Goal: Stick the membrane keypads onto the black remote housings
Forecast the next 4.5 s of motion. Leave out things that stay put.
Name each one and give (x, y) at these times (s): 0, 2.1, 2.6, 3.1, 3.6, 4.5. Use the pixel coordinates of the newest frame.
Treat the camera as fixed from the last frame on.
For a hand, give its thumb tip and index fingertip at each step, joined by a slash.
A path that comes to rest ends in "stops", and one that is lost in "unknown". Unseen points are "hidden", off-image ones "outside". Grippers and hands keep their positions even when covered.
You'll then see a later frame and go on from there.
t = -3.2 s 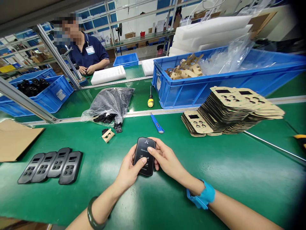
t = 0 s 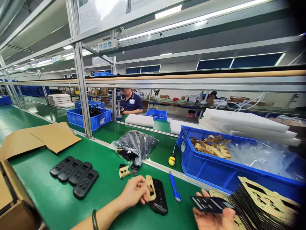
black remote housing: (86, 183) hidden (153, 208) (151, 211) (155, 213) (156, 217)
black membrane keypad: (212, 204) (182, 216) (171, 206) (162, 208) (156, 212) (157, 216)
tan backing paper: (151, 188) (166, 166) stops
right hand: (225, 203)/(208, 194) (197, 208)/(175, 189) (174, 198)/(174, 190) (170, 202)/(170, 193) (162, 206)/(163, 193) (162, 209)/(162, 198)

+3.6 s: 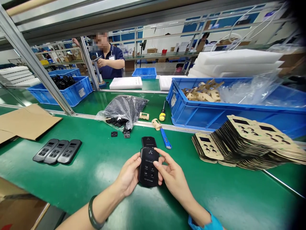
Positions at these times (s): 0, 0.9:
left hand: (142, 157)/(147, 153) (155, 172)/(152, 155)

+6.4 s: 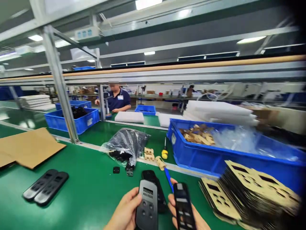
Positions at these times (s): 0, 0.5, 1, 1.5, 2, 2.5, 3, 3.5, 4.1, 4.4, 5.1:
black remote housing: (147, 206) (151, 217) (156, 218) (157, 219) (156, 219) (156, 220) (155, 224) (155, 217) (152, 179) stops
black membrane keypad: hidden (167, 207) (157, 218) (158, 219) (157, 219) (157, 220) (156, 224) (155, 217) (152, 179) stops
black membrane keypad: hidden hidden hidden hidden hidden hidden (217, 192) (217, 192) (217, 192) (217, 192) (171, 212)
left hand: (143, 195)/(146, 189) (156, 228)/(149, 193) (149, 201)/(151, 194) (150, 203)/(151, 195) (151, 204)/(152, 195) (153, 211)/(151, 194) (157, 220)/(153, 197) outside/(153, 193) (146, 201)/(135, 180) (145, 201)/(137, 183) (156, 213)/(153, 213)

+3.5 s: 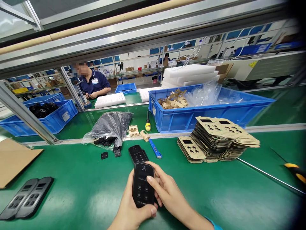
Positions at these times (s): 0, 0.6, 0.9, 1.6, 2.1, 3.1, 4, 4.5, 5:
black remote housing: (143, 185) (138, 153) stops
black remote housing: (34, 197) (34, 197) (34, 197) (34, 197) (34, 197) (34, 197) (106, 184) (148, 191) (150, 192)
black membrane keypad: (143, 185) (138, 153) stops
black membrane keypad: (191, 148) (191, 148) (191, 148) (152, 180) (146, 200) (187, 156) (173, 177) (175, 180) (151, 190)
left hand: (158, 207)/(139, 166) (132, 177)/(122, 161) (131, 177)/(124, 163) (141, 185)/(140, 183) (140, 193)/(138, 195) (128, 146)/(127, 135) (109, 195)/(101, 167) (145, 185)/(145, 173) (141, 183)/(144, 175)
right hand: (148, 175)/(145, 164) (142, 143)/(139, 140) (173, 153)/(167, 143) (161, 161)/(152, 161) (150, 222)/(139, 182) (202, 148)/(186, 143) (182, 159)/(165, 153) (177, 161)/(162, 153) (153, 178)/(150, 167)

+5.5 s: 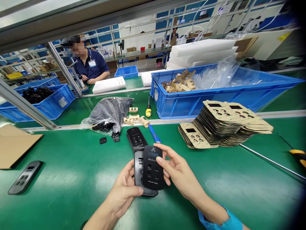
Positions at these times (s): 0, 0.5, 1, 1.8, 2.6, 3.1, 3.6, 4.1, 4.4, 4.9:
black remote housing: (142, 174) (147, 174) (147, 176) (148, 176) (148, 175) (147, 175) (148, 179) (146, 177) (146, 175) (141, 156)
black membrane keypad: (153, 167) (151, 172) (148, 175) (148, 175) (148, 175) (147, 175) (148, 179) (146, 177) (146, 175) (141, 156)
left hand: (146, 194)/(142, 159) (138, 200)/(145, 157) (140, 201)/(145, 158) (149, 186)/(143, 156) (140, 169)/(141, 156) (144, 176)/(142, 157) (147, 179)/(144, 158) (146, 176)/(141, 159) (162, 199)/(145, 158) (129, 167)/(126, 153)
right hand: (157, 156)/(154, 146) (155, 159)/(151, 148) (151, 166)/(147, 152) (152, 166)/(148, 151) (152, 165)/(148, 151) (150, 167)/(148, 151) (150, 166)/(146, 157) (148, 168)/(146, 153) (148, 169)/(147, 154) (143, 148)/(141, 139)

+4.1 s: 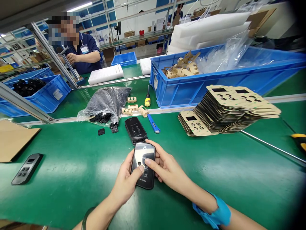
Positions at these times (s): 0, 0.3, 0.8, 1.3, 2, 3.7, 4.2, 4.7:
black remote housing: (144, 165) (144, 164) (140, 145) (134, 127) stops
black remote housing: (27, 169) (27, 169) (27, 169) (27, 169) (27, 169) (32, 169) (78, 165) (143, 158)
black membrane keypad: (144, 165) (144, 164) (139, 145) (134, 126) stops
black membrane keypad: (195, 123) (195, 123) (195, 123) (180, 139) (157, 163) hidden hidden hidden
left hand: (144, 165)/(140, 149) (160, 185)/(143, 147) (127, 156)/(124, 143) (123, 153)/(126, 145) (140, 166)/(140, 162) (33, 168)/(27, 165) unknown
right hand: (146, 157)/(144, 142) (146, 158)/(145, 144) (140, 138)/(139, 128) (169, 122)/(165, 116) (159, 148)/(154, 152) unknown

